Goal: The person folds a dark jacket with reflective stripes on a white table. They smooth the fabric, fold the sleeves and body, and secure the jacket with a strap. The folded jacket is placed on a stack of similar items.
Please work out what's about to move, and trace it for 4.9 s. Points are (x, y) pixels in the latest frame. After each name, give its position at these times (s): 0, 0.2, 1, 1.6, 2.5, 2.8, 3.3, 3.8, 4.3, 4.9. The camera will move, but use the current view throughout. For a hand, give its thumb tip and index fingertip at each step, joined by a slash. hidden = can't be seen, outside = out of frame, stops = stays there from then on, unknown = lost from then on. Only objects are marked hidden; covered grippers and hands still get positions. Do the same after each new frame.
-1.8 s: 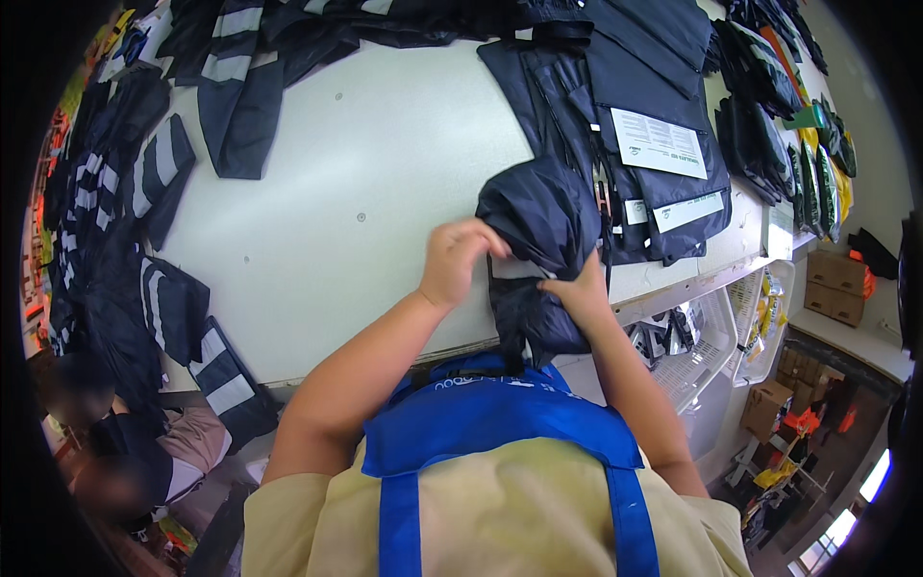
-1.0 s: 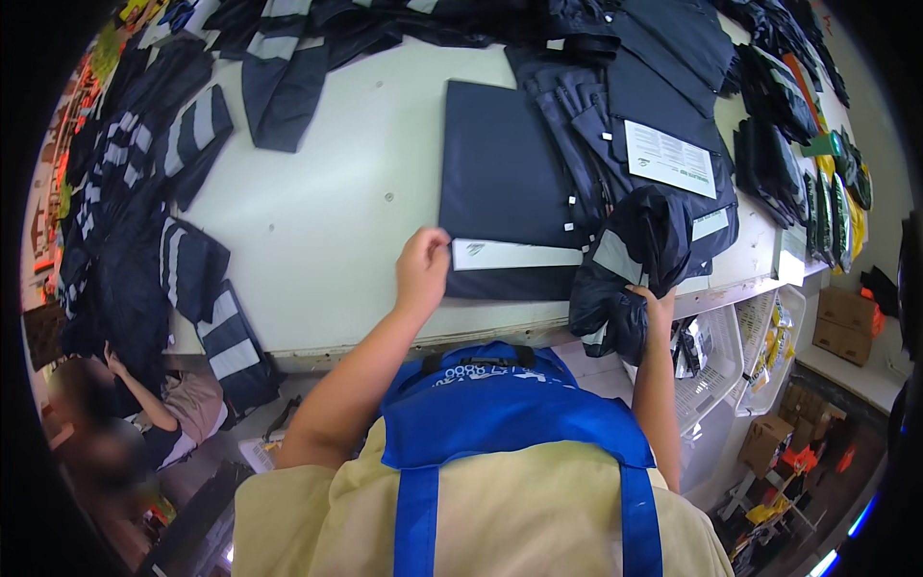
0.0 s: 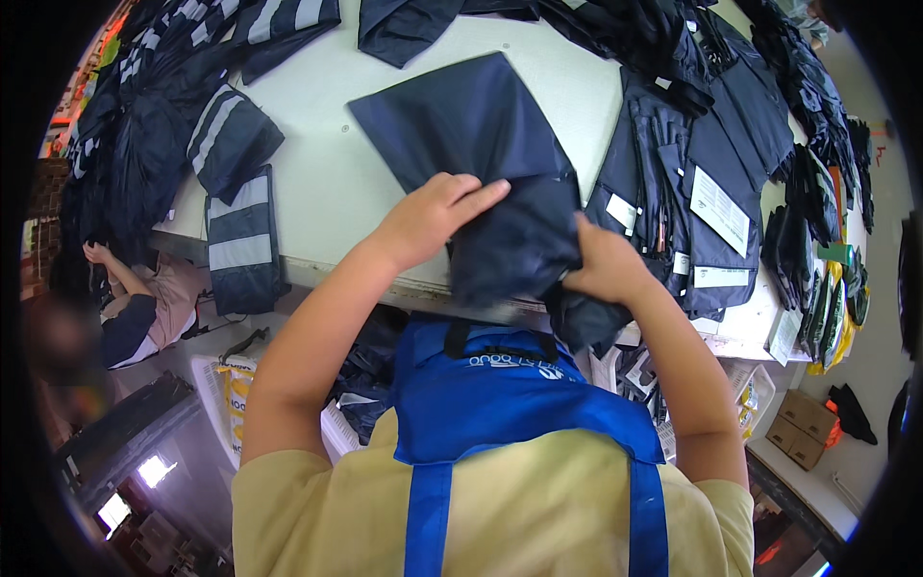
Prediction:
dark jacket with reflective stripes: (555, 267) (577, 233) (578, 269) (589, 228) (567, 265) (589, 273) (550, 275) (539, 267) (535, 246) (525, 257)
navy zip storage pouch: (473, 159) (478, 112) (579, 124) (579, 128) (555, 168) (554, 171) (547, 169) (541, 162) (542, 149) (535, 160)
left hand: (469, 213)/(498, 194) (492, 217)/(506, 201) (500, 252)/(494, 172) (508, 264)/(516, 244) (552, 250)/(537, 234) (557, 286)/(583, 275) (515, 244)/(518, 235) (526, 243)/(509, 212) (517, 216)/(513, 196) (479, 233)/(473, 208)
right hand: (571, 276)/(573, 213) (580, 248)/(610, 198) (588, 223)/(585, 202) (592, 200)/(598, 167) (584, 228)/(578, 222) (595, 230)/(577, 230) (541, 230)/(556, 199) (516, 217)/(531, 185) (515, 169)/(534, 138) (503, 171)/(520, 135)

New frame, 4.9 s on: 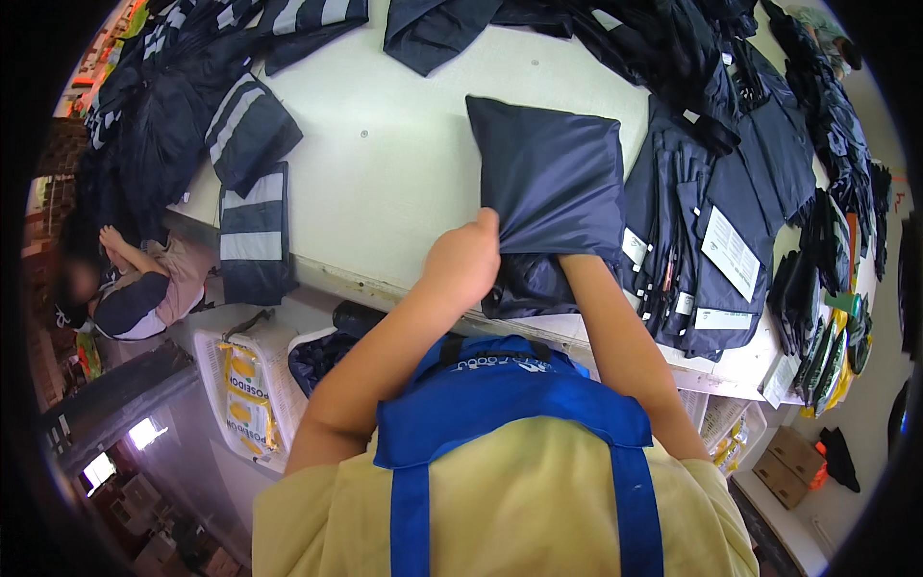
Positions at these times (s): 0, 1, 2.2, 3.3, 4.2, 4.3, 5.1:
dark jacket with reflective stripes: (529, 283) (532, 325) (499, 244) (490, 268) hidden hidden hidden
navy zip storage pouch: (551, 188) (546, 234) (540, 284) (544, 293) (549, 247) (548, 248) (541, 244)
left hand: (487, 255)/(483, 230) (485, 295)/(473, 232) (511, 198)/(510, 211) (484, 192)/(476, 184) (453, 266)/(453, 250) (461, 265)/(461, 250) (479, 230)/(480, 224)
right hand: (518, 195)/(538, 159) (579, 297)/(592, 286) (511, 224)/(527, 172) (514, 220)/(518, 195) (474, 277)/(466, 253) (473, 274)/(467, 251) (463, 309)/(458, 303)

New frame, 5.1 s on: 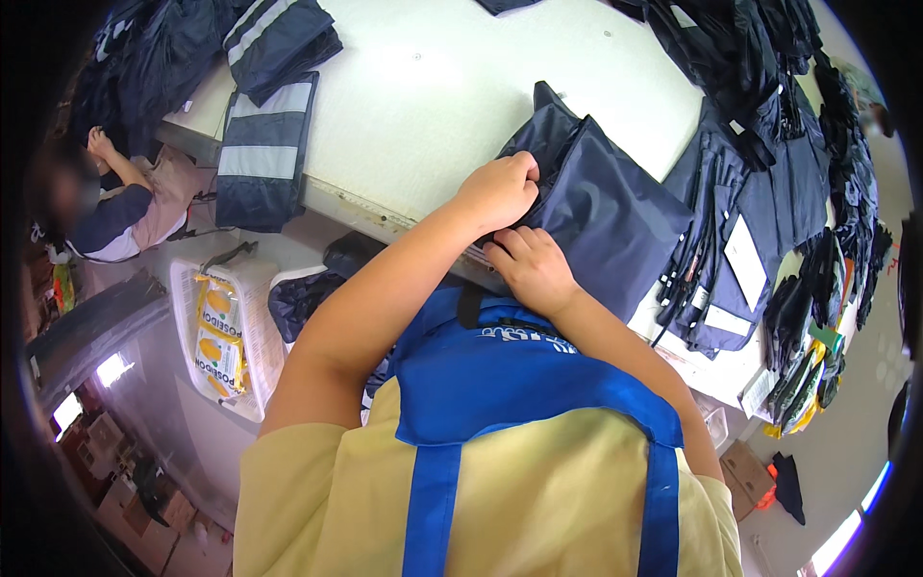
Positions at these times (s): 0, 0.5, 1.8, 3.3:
navy zip storage pouch: (591, 209) (591, 207) (575, 211) (635, 400)
left hand: (528, 181)/(527, 176) (517, 247)/(508, 241) (572, 201)/(570, 150) (582, 420)/(604, 346)
right hand: (499, 262)/(494, 255) (532, 246)/(527, 242) (578, 184)/(602, 150) (614, 424)/(636, 385)

